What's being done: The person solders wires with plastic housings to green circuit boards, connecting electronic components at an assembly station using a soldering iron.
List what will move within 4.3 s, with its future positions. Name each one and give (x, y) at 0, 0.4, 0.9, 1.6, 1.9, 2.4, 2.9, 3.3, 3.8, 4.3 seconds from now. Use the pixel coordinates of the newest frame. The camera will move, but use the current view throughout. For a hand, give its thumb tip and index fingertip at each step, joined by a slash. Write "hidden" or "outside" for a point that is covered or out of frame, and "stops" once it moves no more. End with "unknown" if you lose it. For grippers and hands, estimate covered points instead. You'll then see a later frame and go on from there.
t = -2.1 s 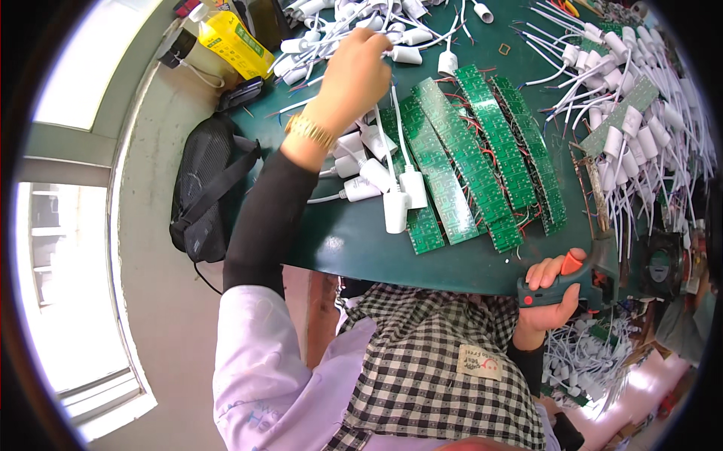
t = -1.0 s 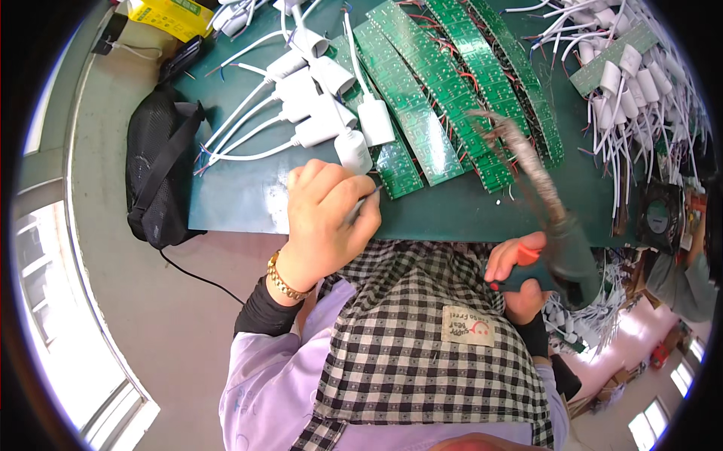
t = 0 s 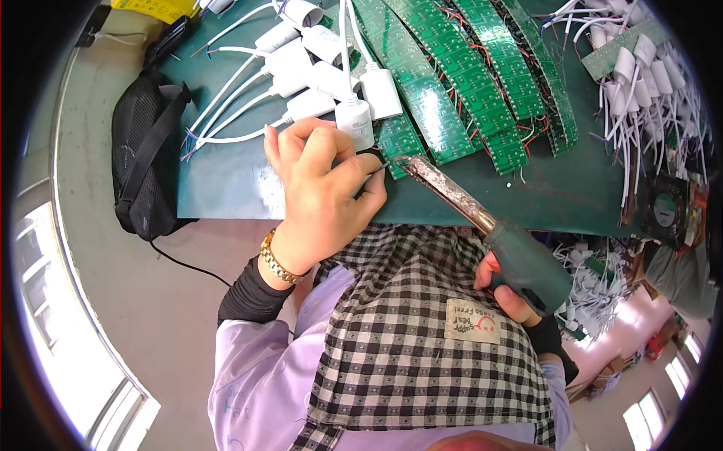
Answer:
green soldering gun with orange trigger: (517, 253) (512, 251) (536, 252) (532, 250) (521, 251) (511, 252) (542, 253) (552, 252) (550, 256) (560, 249)
right hand: (491, 296)/(482, 258) (484, 296)/(483, 262) (505, 298)/(497, 240) (503, 295)/(493, 242) (498, 292)/(485, 252) (486, 290)/(479, 279) (506, 298)/(501, 239) (518, 300)/(512, 238) (518, 294)/(509, 238) (525, 291)/(518, 232)

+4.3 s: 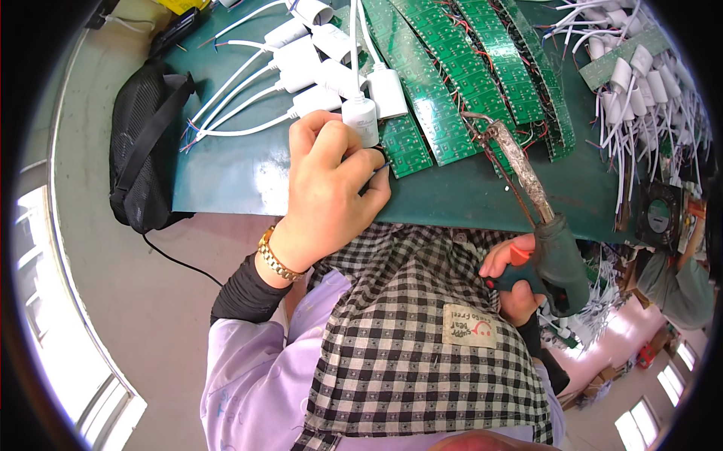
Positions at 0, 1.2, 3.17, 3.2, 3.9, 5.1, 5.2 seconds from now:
green soldering gun with orange trigger: (557, 250) (504, 259) (617, 229) (619, 230) (604, 247) (595, 345) (601, 337)
white plastic housing with cable: hidden hidden (351, 189) (351, 189) (339, 205) hidden hidden
green circuit board with attached white housings: (378, 97) (378, 97) (378, 97) (378, 97) (322, 136) hidden hidden
left hand: (372, 170)/(376, 162) (373, 173)/(373, 169) (329, 47)/(329, 34) outside (263, 58)/(270, 36) unknown
right hand: (522, 291)/(516, 234) (489, 290)/(478, 260) (605, 246)/(599, 196) (605, 246)/(599, 197) (590, 256)/(588, 206) (589, 339)/(601, 320) (596, 331)/(606, 312)

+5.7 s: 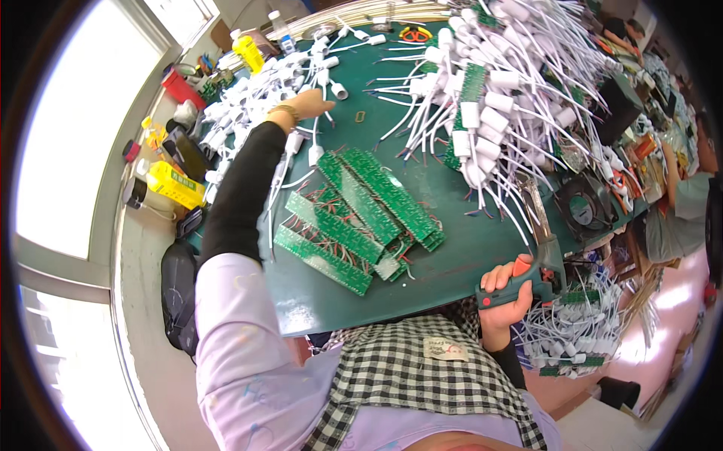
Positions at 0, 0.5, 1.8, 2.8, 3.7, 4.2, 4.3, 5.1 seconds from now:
green soldering gun with orange trigger: (544, 271) (536, 271) (533, 264) (530, 266) (373, 221) (365, 236) (366, 241) (372, 246)
white plastic housing with cable: hidden hidden hidden (276, 248) (294, 236) stops
long green circuit board strip: (323, 260) (323, 260) (339, 271) (341, 265) stops
long green circuit board strip: (337, 229) (337, 229) (371, 232) (381, 222) stops
left hand: (334, 104)/(319, 104) (283, 93)/(289, 84) (359, 264)/(363, 217) (285, 247)/(283, 236) (302, 232)/(301, 233) stops
right hand: (532, 282)/(521, 254) (521, 282)/(515, 251) (525, 279)/(516, 247) (516, 275)/(511, 247) (355, 269)/(366, 235) (355, 281)/(358, 254) (359, 286)/(358, 265) (361, 288)/(362, 277)

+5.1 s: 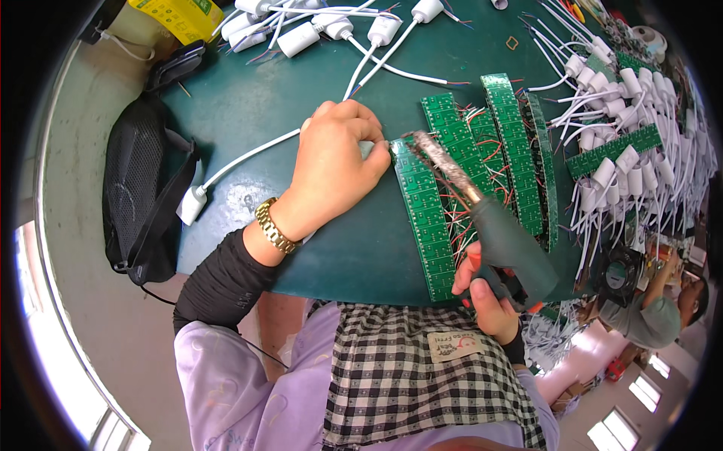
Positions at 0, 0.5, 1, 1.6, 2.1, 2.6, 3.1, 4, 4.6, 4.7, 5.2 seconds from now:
green soldering gun with orange trigger: (500, 231) (493, 231) (485, 229) (547, 251) (562, 278) (566, 289) (559, 290) (546, 298) (538, 289) (541, 286) (535, 277)
white plastic housing with cable: (192, 204) (192, 204) (192, 204) (192, 204) (192, 204) (192, 200) (205, 234) (238, 171) (324, 213) (352, 302) (307, 149)
left hand: (376, 145)/(372, 143) (375, 145)/(374, 142) (373, 145)/(372, 142) (376, 145)/(374, 144) (374, 142)/(372, 139) (199, 206)/(186, 192) (191, 249)/(217, 230) (205, 148)/(207, 146) (312, 224)/(335, 192) (344, 284)/(367, 256) (330, 166)/(334, 120)
right hand: (468, 282)/(462, 257) (461, 286)/(464, 248) (456, 283)/(457, 270) (514, 298)/(508, 248) (533, 312)/(531, 266) (541, 316)/(537, 273) (536, 316)/(533, 272) (518, 329)/(516, 282) (507, 325)/(506, 278) (509, 324)/(508, 279) (503, 319)/(497, 275)

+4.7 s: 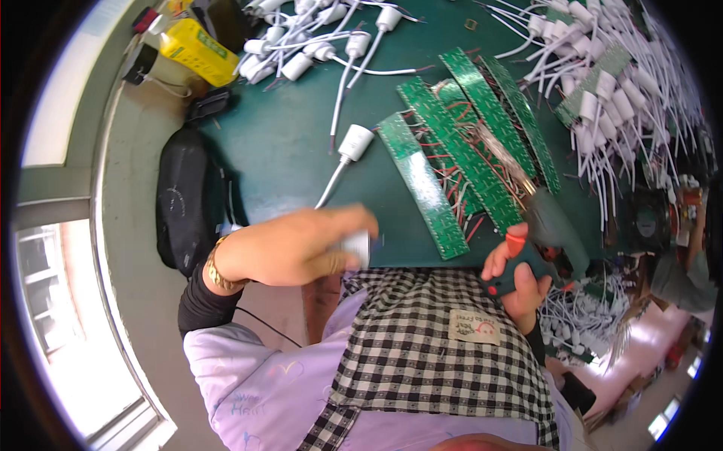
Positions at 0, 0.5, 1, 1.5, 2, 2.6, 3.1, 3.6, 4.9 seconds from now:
green soldering gun with orange trigger: (547, 223) (536, 214) (527, 207) (522, 203) (506, 192) (502, 178) (496, 182) (488, 184) (482, 175)
white plastic housing with cable: (355, 249) (310, 138) (371, 165) (364, 152) (358, 141) (365, 143) (367, 145) (371, 141) hidden
left hand: (349, 237)/(366, 211) (333, 152)/(329, 117) (384, 167)/(384, 153) (370, 149)/(375, 139) (368, 140)/(365, 136) (374, 140)/(371, 137) (368, 144)/(366, 138) (375, 137)/(372, 135) (376, 132)/(372, 133)
right hand: (521, 267)/(513, 226) (512, 261)/(500, 222) (503, 256)/(489, 218) (498, 249)/(488, 215) (484, 242)/(475, 204) (480, 229)/(474, 194) (473, 233)/(467, 197) (465, 232)/(459, 214) (466, 224)/(464, 200)

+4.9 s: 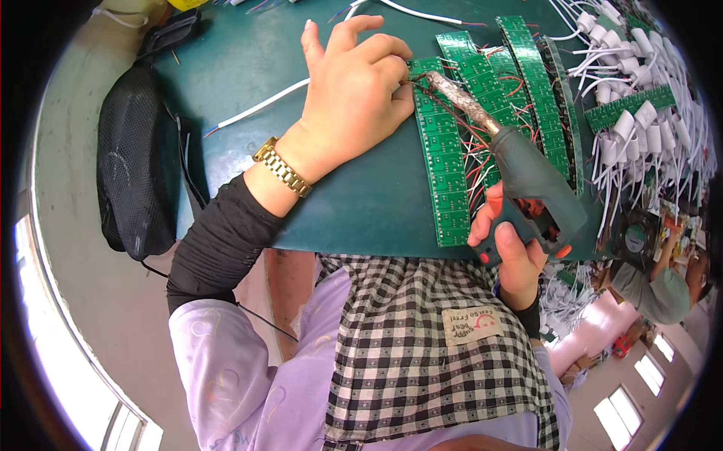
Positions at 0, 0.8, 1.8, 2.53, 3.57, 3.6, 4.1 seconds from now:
green soldering gun with orange trigger: (526, 171) (589, 196) (609, 219) (560, 191) (525, 183) (529, 183) (551, 192)
right hand: (503, 226)/(494, 190) (594, 236)/(568, 197) (601, 263)/(578, 216) (537, 248)/(516, 190) (488, 239)/(483, 215) (492, 239)/(485, 211) (524, 249)/(507, 195)

